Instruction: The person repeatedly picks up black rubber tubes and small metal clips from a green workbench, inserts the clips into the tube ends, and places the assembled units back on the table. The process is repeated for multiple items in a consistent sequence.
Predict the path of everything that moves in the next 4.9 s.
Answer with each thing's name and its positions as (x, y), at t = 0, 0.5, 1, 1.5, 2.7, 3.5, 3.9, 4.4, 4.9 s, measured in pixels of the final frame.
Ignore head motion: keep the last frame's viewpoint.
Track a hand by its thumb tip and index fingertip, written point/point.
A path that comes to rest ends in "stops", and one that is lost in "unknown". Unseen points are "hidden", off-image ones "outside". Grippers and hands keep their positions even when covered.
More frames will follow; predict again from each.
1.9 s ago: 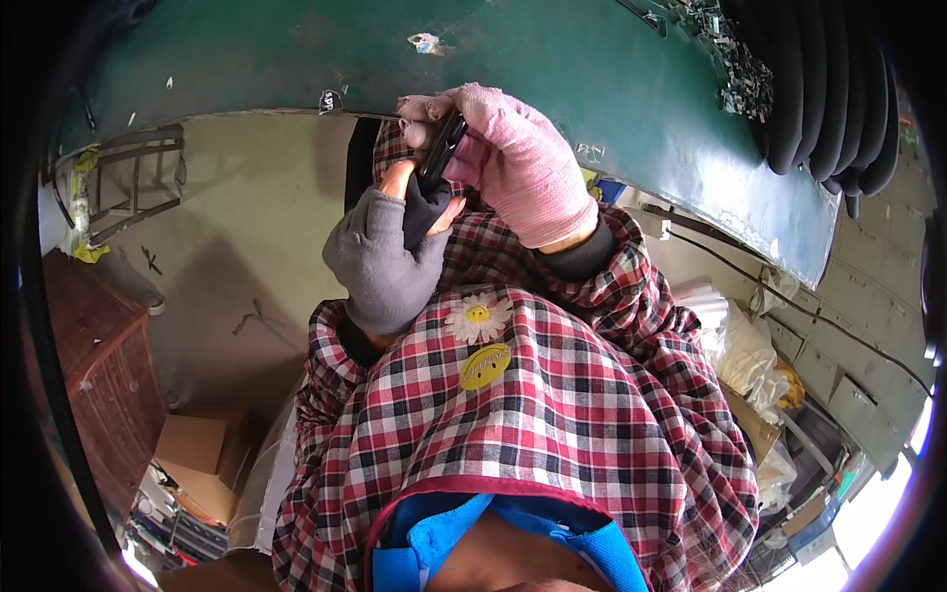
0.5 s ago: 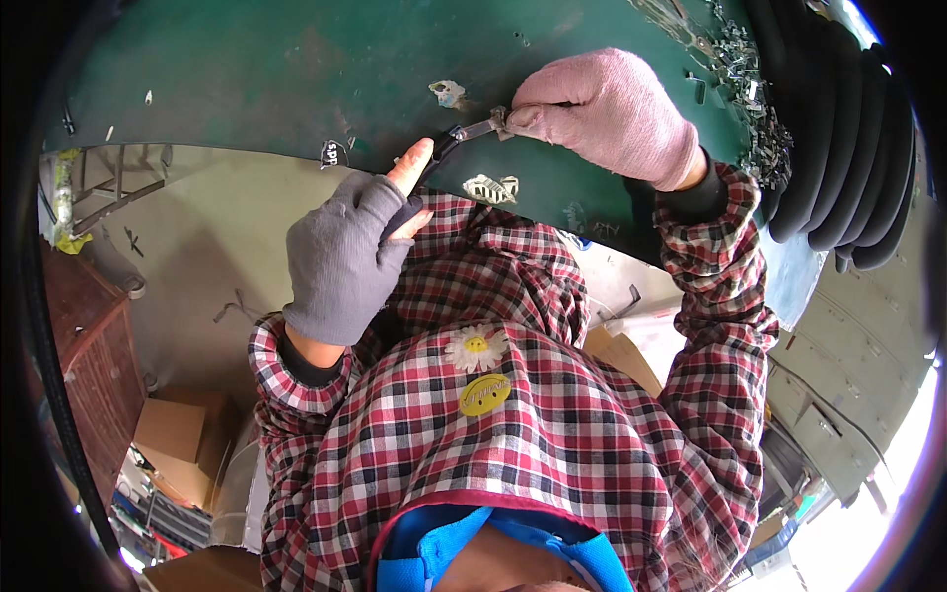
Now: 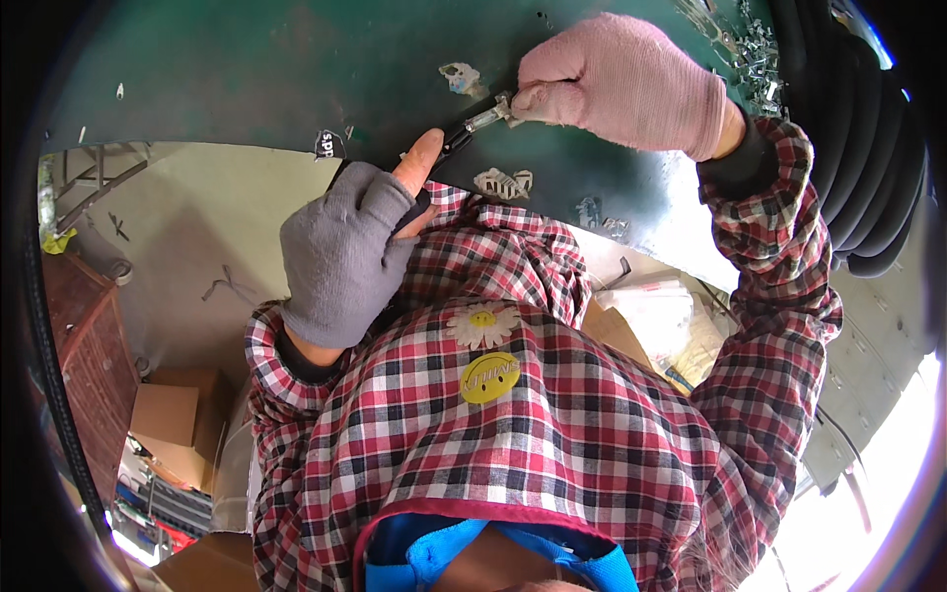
black foam-covered tube: (414, 204) (419, 205) (409, 194) (243, 308) (336, 175) (361, 175) (390, 163) (396, 180) (416, 177)
flat metal insertion tool with white band: (525, 101) (509, 120) (496, 115) (589, 15) outside stops
small metal spring clip: hidden hidden hidden hidden (635, 45) (558, 71) (500, 96) (443, 124) (450, 121)
left hand: (415, 209)/(439, 131) (424, 211)/(451, 135) (416, 196)/(440, 130) (174, 324)/(131, 263) (393, 176)/(382, 140) (410, 164)/(396, 143) (438, 170)/(386, 86) (424, 167)/(407, 137) (443, 168)/(428, 134)
right hand: (526, 116)/(531, 99) (513, 120)/(541, 113) (493, 116)/(516, 105) (549, 20)/outside (640, 57)/(643, 54) (433, 161)/(399, 157) (505, 108)/(485, 88) (471, 116)/(431, 109) (476, 116)/(441, 113)

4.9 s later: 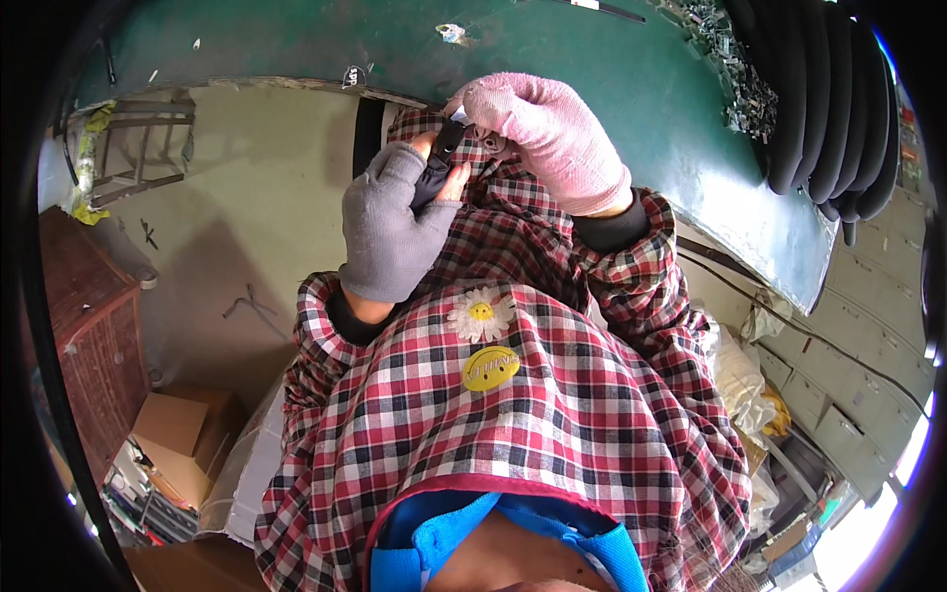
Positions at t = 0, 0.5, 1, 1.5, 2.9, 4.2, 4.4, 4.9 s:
black foam-covered tube: (431, 178) (444, 179) (403, 149) (414, 149) (438, 169) (352, 174) (326, 242) (292, 276)
flat metal insertion tool with white band: (586, 4) (586, 4) (586, 4) (552, 83) (505, 100) (538, 9) outside outside
small metal spring clip: (459, 114) (472, 126) (439, 88) (446, 99) hidden hidden hidden hidden
left hand: (457, 170)/(442, 136) (470, 175)/(445, 142) (443, 147)/(421, 100) (434, 150)/(410, 116) (443, 173)/(429, 134) (360, 166)/(339, 115) (232, 215)/(206, 181) unknown
right hand: (481, 103)/(452, 112) (479, 110)/(457, 119) (526, 51)/(517, 25) (569, 74)/(563, 70) (497, 108)/(523, 103) (543, 19)/(557, 19) (446, 90)/(453, 43) (491, 191)/(505, 155)

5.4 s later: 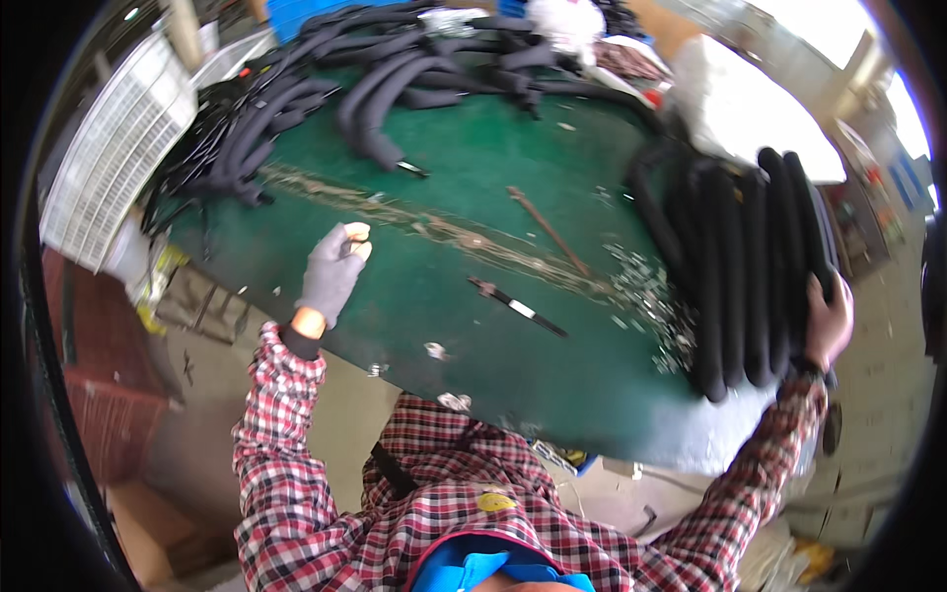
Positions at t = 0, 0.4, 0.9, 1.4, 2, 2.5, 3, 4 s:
black foam-covered tube: (394, 81) (390, 87) (221, 183) (307, 524) (434, 459) (397, 444) (370, 452) (387, 456)
small metal spring clip: hidden hidden hidden hidden hidden (475, 400) (401, 421) hidden
left hand: (363, 251)/(364, 229) (383, 137)/(353, 122) (252, 246)/(242, 233) (281, 502)/(260, 480) (396, 460)/(403, 423) (382, 432)/(371, 401) (398, 430)/(380, 401) (406, 443)/(394, 413)
right hand: (818, 279)/(835, 269) (703, 300)/(707, 281) (480, 360)/(490, 312) (315, 453)/(313, 459) (631, 378)/(632, 367) (482, 420)/(488, 416) (407, 434)/(409, 430) (419, 428)/(404, 428)

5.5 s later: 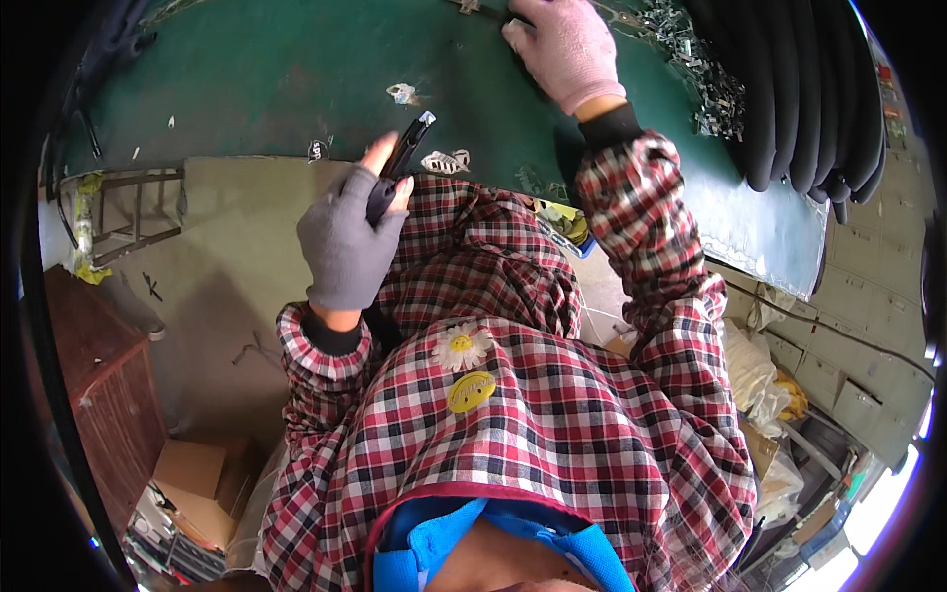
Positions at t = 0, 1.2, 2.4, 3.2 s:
black foam-covered tube: (382, 195) (392, 232) (399, 245) (253, 346)
flat metal insertion tool with white band: (518, 15) (498, 132) (476, 157) (543, 39)
small metal spring clip: (426, 118) (440, 154) hidden hidden
left hand: (399, 186)/(388, 141) (415, 219)/(415, 162) (417, 229)/(424, 177) (124, 486)/(90, 450)
right hand: (515, 23)/(526, 18) (495, 137)/(503, 130) (473, 157)/(497, 152) (400, 278)/(396, 253)

